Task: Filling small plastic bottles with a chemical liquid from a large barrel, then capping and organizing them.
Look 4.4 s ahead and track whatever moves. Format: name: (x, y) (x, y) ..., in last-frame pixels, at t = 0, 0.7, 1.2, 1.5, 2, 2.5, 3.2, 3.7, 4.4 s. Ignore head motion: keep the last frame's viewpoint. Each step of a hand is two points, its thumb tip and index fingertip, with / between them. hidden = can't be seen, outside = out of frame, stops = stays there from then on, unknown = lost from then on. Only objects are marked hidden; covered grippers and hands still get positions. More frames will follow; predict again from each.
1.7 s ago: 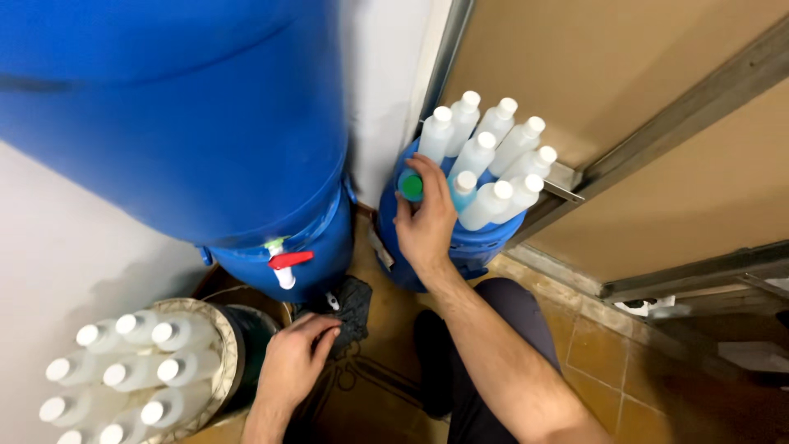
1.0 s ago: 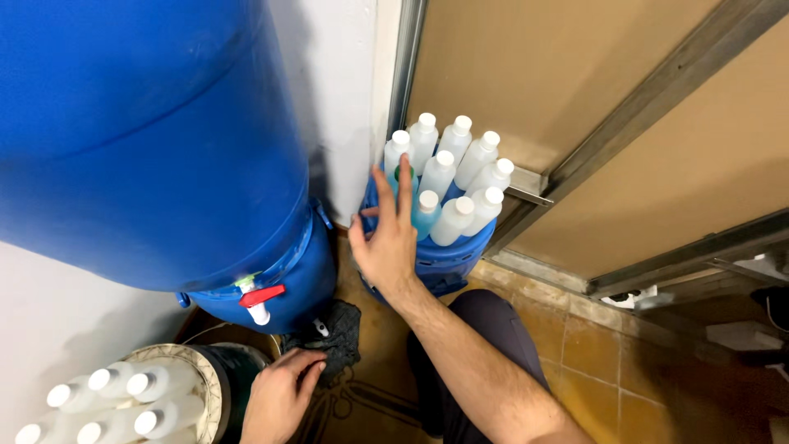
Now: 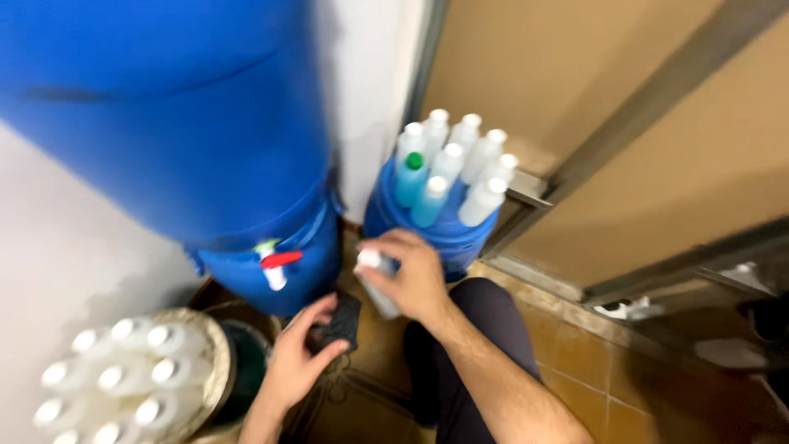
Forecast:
small translucent plastic bottle: (380, 287) (311, 326) (305, 315) (298, 297) stops
white screw cap: (369, 258) (305, 297) (265, 322) (278, 335) (299, 354) stops
red tap handle: (281, 259) (281, 259) (281, 259) (281, 259) (290, 257) (289, 267) stops
left hand: (347, 343)/(334, 299) (290, 302)/(289, 317) (248, 324)/(262, 309) (280, 301)/(298, 315) (280, 300)/(303, 316) (283, 300)/(306, 317) (279, 300)/(300, 315) stops
right hand: (357, 267)/(359, 247) (305, 354)/(299, 312) (300, 334)/(298, 299) (285, 317)/(291, 280) (307, 268)/(300, 243) (308, 310)/(298, 266) (303, 291)/(294, 265) (312, 300)/(298, 270) (317, 298)/(298, 270)

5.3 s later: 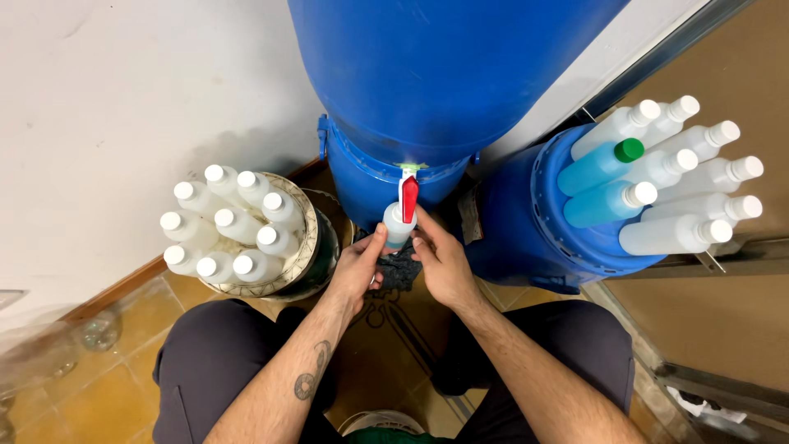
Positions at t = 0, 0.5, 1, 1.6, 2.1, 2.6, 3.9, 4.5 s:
red tap handle: (409, 199) (409, 199) (409, 199) (409, 199) (409, 199) (409, 199) (411, 196) (426, 186)
left hand: (386, 222)/(386, 235) (386, 221)/(386, 236) (386, 223)/(389, 237) (386, 222)/(388, 236) (386, 222)/(388, 236) (386, 222)/(386, 234) (386, 222)/(388, 234) (365, 214)/(388, 236)
right hand: (415, 237)/(412, 199) (415, 240)/(412, 199) (414, 239)/(412, 198) (415, 240)/(412, 198) (414, 240)/(412, 198) (415, 226)/(411, 200) (402, 218)/(421, 185) (397, 235)/(415, 189)

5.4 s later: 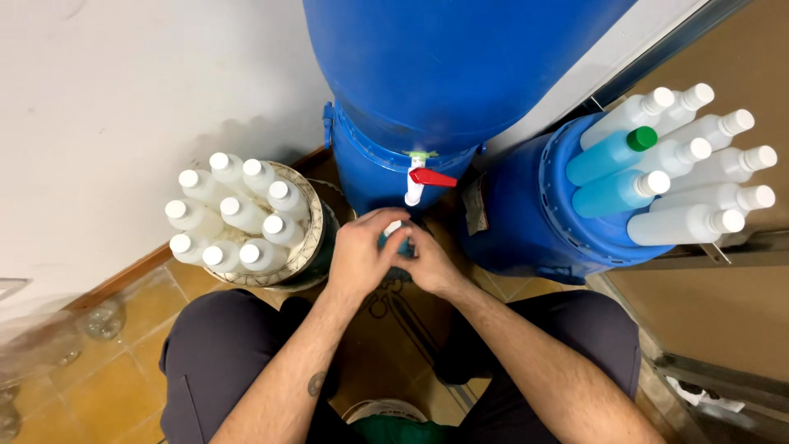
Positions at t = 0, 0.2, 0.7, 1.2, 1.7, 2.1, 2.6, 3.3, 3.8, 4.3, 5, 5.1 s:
small translucent plastic bottle: (401, 242) (403, 238) (404, 237) (402, 242) (406, 238) (403, 245) (408, 241) (628, 242) (637, 217) (646, 220) stops
small translucent plastic bottle: (679, 226) (679, 226) (679, 226) (679, 226) (679, 226) (679, 226) (679, 226) (679, 226) (679, 226) (679, 248) (421, 260) (420, 251)
white screw cap: (392, 228) (398, 223) (393, 226) (387, 236) (395, 229) (394, 237) (397, 230) (679, 251) (670, 207) (692, 213) stops
white screw cap: (731, 221) (731, 221) (731, 221) (731, 221) (731, 221) (731, 221) (731, 221) (731, 221) (731, 221) (723, 231) (426, 250) (430, 242)
left hand: (408, 228)/(412, 218) (389, 227)/(410, 213) (400, 231)/(404, 217) (406, 235)/(372, 243) (389, 239)/(387, 227) (414, 254)/(425, 235) (404, 240)/(399, 224) (410, 265)/(411, 254) (395, 269)/(393, 252) (395, 272)/(394, 256) (446, 280)/(442, 224) (449, 279)/(435, 238)
right hand: (380, 258)/(387, 226) (381, 254)/(390, 221) (385, 254)/(393, 219) (395, 260)/(396, 223) (399, 255)/(402, 221) (398, 253)/(407, 234) (397, 262)/(401, 227) (604, 248)/(647, 227) (632, 209)/(665, 194) (700, 226)/(723, 219) (426, 258)/(419, 241) (430, 250)/(423, 231)

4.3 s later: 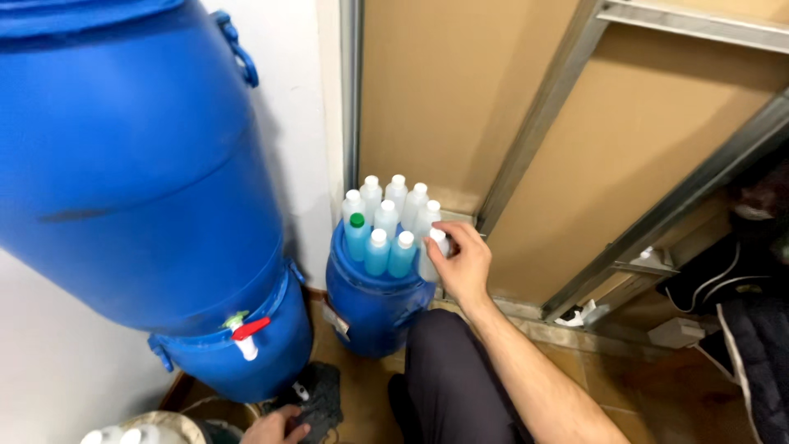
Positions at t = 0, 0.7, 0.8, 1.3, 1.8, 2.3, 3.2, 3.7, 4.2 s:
small translucent plastic bottle: (432, 257) (302, 393) (300, 387) (299, 385) (293, 381) (269, 367) (272, 369) stops
white screw cap: (438, 234) (299, 383) (300, 374) (298, 367) (323, 320) (316, 333) (324, 352) (318, 365) (309, 376)
red tap handle: (250, 328) (250, 328) (250, 328) (250, 328) (250, 328) (261, 326) (266, 335) (262, 340) (260, 342)
left hand: (310, 425)/(303, 412) (333, 391)/(303, 353) (338, 389)/(310, 368) (333, 387)/(306, 377) (319, 384)/(296, 376) (287, 364)/(264, 355) (292, 365)/(261, 353) (296, 365)/(263, 350) (296, 380)/(265, 358)
right hand: (428, 239)/(433, 229) (298, 388)/(285, 380) (299, 380)/(285, 370) (323, 332)/(289, 339) (303, 328)/(293, 299) (299, 345)/(278, 311) (308, 367)/(281, 339) (306, 383)/(271, 348) (296, 389)/(268, 355)

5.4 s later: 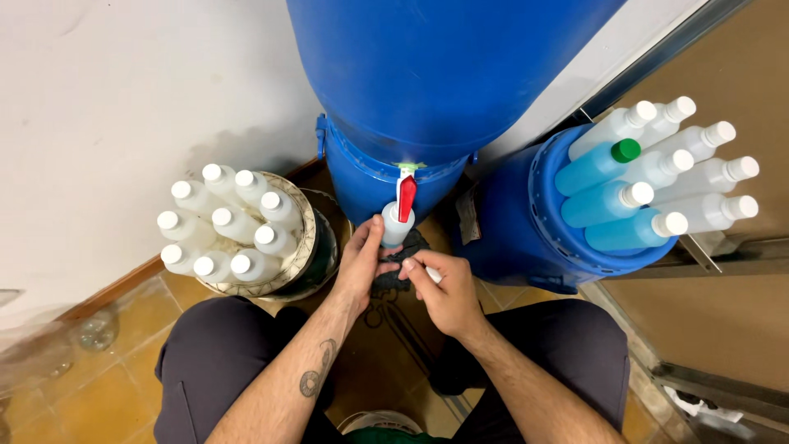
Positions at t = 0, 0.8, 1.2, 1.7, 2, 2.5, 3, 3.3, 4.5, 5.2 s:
white screw cap: (433, 274) (431, 274) (430, 272) (432, 273) (429, 271) (429, 269) (445, 251) (455, 235) (454, 220) (460, 222)
red tap handle: (407, 199) (407, 199) (407, 199) (407, 199) (407, 199) (407, 199) (407, 199) (407, 199) (410, 196) (420, 186)
left hand: (377, 215)/(386, 219) (378, 215)/(387, 219) (378, 215)/(387, 219) (378, 214)/(386, 219) (378, 214)/(387, 219) (377, 214)/(387, 220) (379, 214)/(388, 219) (380, 213)/(387, 220) (405, 247)/(391, 215) (409, 240)/(396, 208)
right hand: (406, 260)/(399, 278) (402, 261)/(400, 280) (402, 259)/(401, 281) (406, 256)/(398, 274) (402, 257)/(398, 277) (400, 258)/(398, 273) (414, 245)/(409, 233) (413, 236)/(421, 218) (400, 217)/(421, 183) (437, 187)/(418, 175)

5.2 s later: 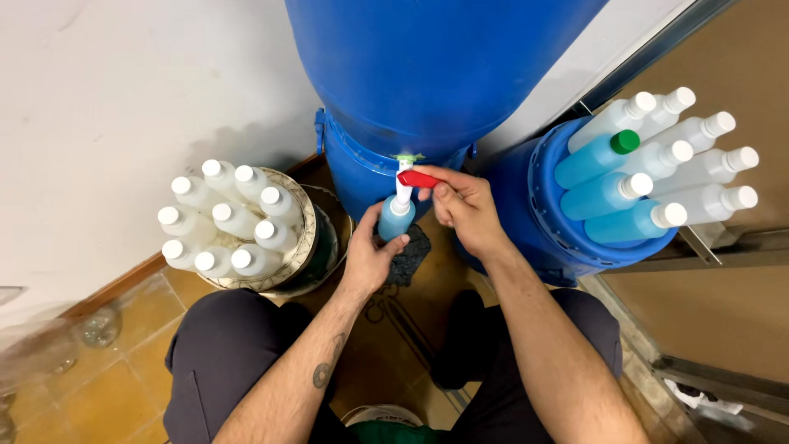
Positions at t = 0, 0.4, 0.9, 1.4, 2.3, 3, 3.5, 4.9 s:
small translucent plastic bottle: (394, 218) (395, 223) (409, 250) (411, 238) (403, 236) (415, 238) (550, 266) (713, 246)
small translucent plastic bottle: (706, 203) (706, 203) (706, 203) (706, 203) (706, 203) (706, 203) (706, 203) (690, 221)
white screw cap: (459, 216) (462, 217) (443, 222) (419, 227) (412, 227) (417, 234) (586, 257) (742, 224)
left hand: (408, 234)/(395, 203) (408, 234)/(394, 203) (427, 271)/(419, 239) (424, 257)/(415, 222) (419, 251)/(408, 219) (424, 255)/(415, 216) (419, 289)/(426, 266) (426, 305)/(431, 259)
right hand: (435, 181)/(417, 169) (443, 214)/(433, 194) (398, 240)/(388, 238) (410, 241)/(407, 208) (425, 240)/(426, 235) (400, 246)/(406, 221) (563, 251)/(573, 249) (670, 225)/(703, 237)

